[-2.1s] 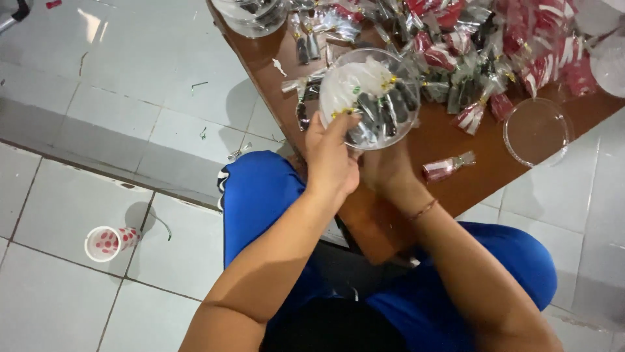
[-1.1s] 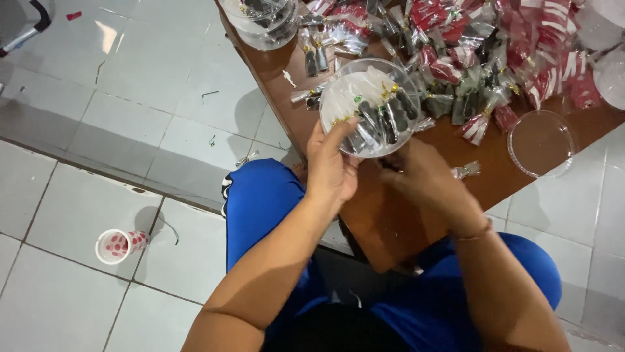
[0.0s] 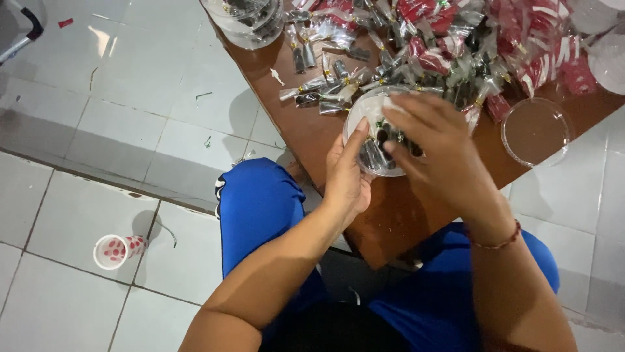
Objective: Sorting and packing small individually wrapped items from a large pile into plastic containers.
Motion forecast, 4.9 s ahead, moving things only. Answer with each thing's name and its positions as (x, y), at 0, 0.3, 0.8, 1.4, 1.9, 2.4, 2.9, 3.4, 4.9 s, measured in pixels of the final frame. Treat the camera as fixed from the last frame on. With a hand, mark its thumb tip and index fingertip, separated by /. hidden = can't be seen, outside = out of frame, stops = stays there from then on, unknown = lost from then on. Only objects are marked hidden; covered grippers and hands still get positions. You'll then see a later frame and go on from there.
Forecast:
round clear plastic container: (387, 131) (390, 137) (397, 140) (381, 130) (365, 130) (383, 168) (405, 137) (398, 177) (410, 170)
round clear plastic lid: (536, 132) (536, 132) (538, 130) (566, 103) (470, 181) (456, 149) (457, 153) (443, 168) (473, 154)
wrapped black item with green tie: (383, 139) (392, 148) (390, 149) (375, 136) (359, 139) (376, 174) (400, 142) (392, 183) (401, 175)
wrapped red and white item: (448, 168) (448, 168) (448, 168) (448, 168) (428, 157) (423, 129) stops
left hand: (364, 126)/(365, 118) (366, 128)/(369, 123) (368, 130)/(367, 123) (349, 121)/(357, 114) (334, 124)/(337, 112) (354, 158)/(360, 155) (376, 124)/(385, 118) (382, 158)/(381, 159) (385, 135)/(391, 132)
right hand: (389, 143)/(385, 111) (385, 155)/(381, 122) (526, 136)/(533, 140) (567, 98)/(561, 110) (497, 160)/(492, 146) (465, 153)/(481, 141) (465, 148)/(483, 137) (464, 156)/(484, 146) (448, 187)/(480, 134)

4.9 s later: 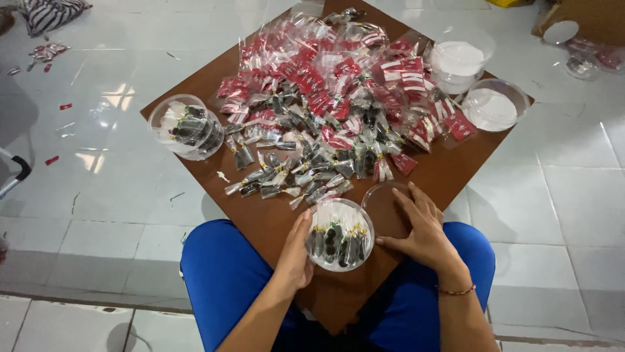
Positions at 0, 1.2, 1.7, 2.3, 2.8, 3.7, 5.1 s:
round clear plastic container: (339, 235) (340, 257) (337, 255) (337, 255) (338, 254) stops
wrapped black item with green tie: (333, 241) (334, 263) stops
left hand: (307, 211)/(320, 204) (308, 242)/(313, 227) (304, 242)/(306, 226) (348, 300)/(313, 227) (347, 297)/(317, 226) stops

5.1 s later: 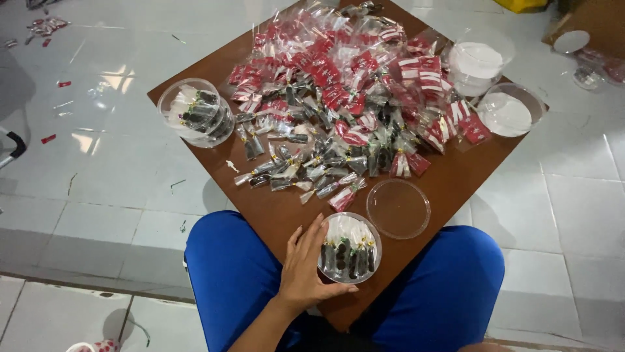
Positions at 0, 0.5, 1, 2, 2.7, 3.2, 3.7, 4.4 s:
round clear plastic container: (349, 248) (349, 247) (347, 246) (345, 248) (343, 248) (336, 248) (336, 251) (341, 254)
round clear plastic lid: (398, 208) (398, 208) (398, 208) (337, 245) (335, 246) (333, 245) (335, 249) (341, 250)
left hand: (355, 289)/(327, 221) (356, 287)/(329, 220) (357, 288)/(322, 222) (344, 283)/(312, 220) (348, 288)/(314, 220) (341, 278)/(312, 220) (342, 290)/(309, 221) (344, 291)/(316, 211)

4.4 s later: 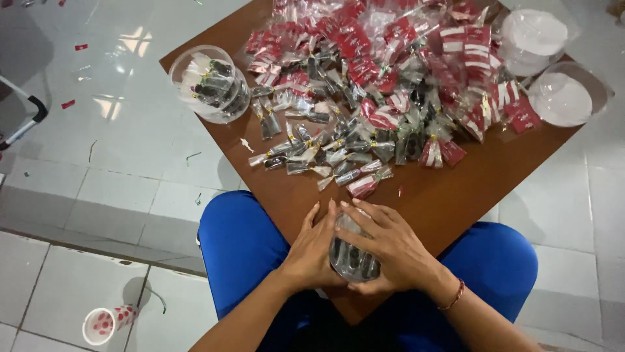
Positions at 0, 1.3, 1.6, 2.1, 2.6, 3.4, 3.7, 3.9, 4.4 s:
left hand: (359, 285)/(334, 201) (363, 287)/(332, 203) (358, 283)/(326, 201) (355, 272)/(325, 206) (361, 287)/(328, 208) (360, 289)/(329, 205) (354, 275)/(328, 207) (353, 271)/(327, 208) (364, 290)/(330, 205)
right hand: (349, 286)/(333, 230) (349, 303)/(337, 232) (345, 282)/(334, 226) (328, 271)/(350, 220) (346, 285)/(337, 220) (351, 289)/(331, 228) (336, 279)/(336, 227) (332, 269)/(341, 219) (347, 297)/(337, 229)

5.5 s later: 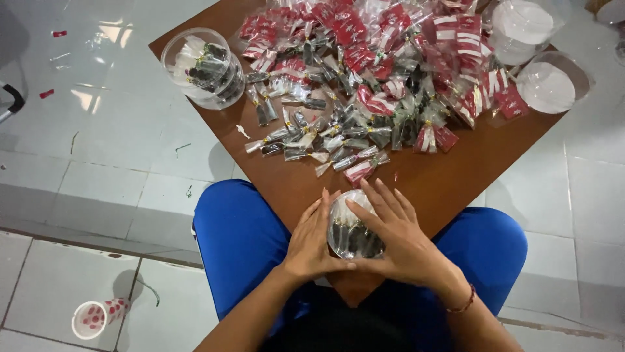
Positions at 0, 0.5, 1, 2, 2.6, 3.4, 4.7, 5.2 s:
left hand: (358, 269)/(325, 189) (350, 255)/(323, 189) (349, 256)/(322, 190) (351, 247)/(322, 191) (359, 266)/(325, 192) (356, 257)/(322, 190) (356, 266)/(327, 191) (359, 269)/(326, 189)
right hand: (345, 271)/(344, 205) (334, 259)/(336, 203) (334, 254)/(346, 205) (330, 245)/(345, 198) (349, 272)/(337, 211) (335, 256)/(345, 193) (339, 263)/(333, 208) (343, 268)/(331, 214)

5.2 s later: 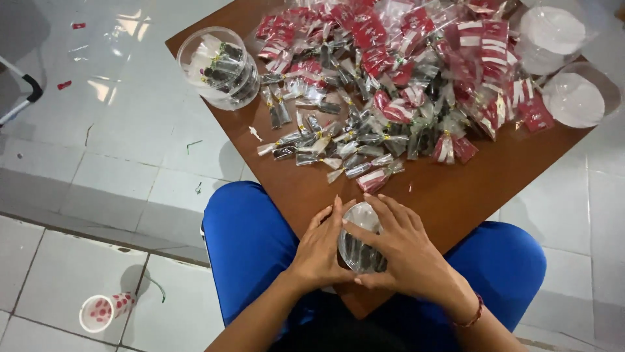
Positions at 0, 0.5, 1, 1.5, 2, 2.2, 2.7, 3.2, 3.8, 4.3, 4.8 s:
round clear plastic container: (366, 240) (366, 236) (367, 238) (366, 235) (369, 237) (365, 233) (364, 231) (373, 235) (363, 233) (204, 52) (212, 49)
round clear plastic lid: (368, 238) (368, 234) (368, 236) (367, 233) (371, 235) (366, 231) (365, 229) (374, 233) (365, 232) (201, 46) (210, 43)
left hand: (368, 281)/(338, 197) (364, 267)/(337, 197) (369, 284)/(336, 197) (361, 262)/(336, 197) (371, 279)/(338, 200) (367, 272)/(335, 199) (359, 267)/(333, 195) (371, 278)/(338, 197) (360, 277)/(346, 199) (235, 79)/(151, 36) (245, 69)/(147, 38)
right hand: (352, 279)/(342, 223) (340, 256)/(350, 209) (357, 281)/(345, 215) (339, 254)/(360, 207) (360, 287)/(349, 214) (356, 272)/(342, 211) (336, 256)/(354, 204) (366, 284)/(361, 215) (427, 238)/(427, 197) (403, 234)/(408, 208) (390, 236)/(394, 217)

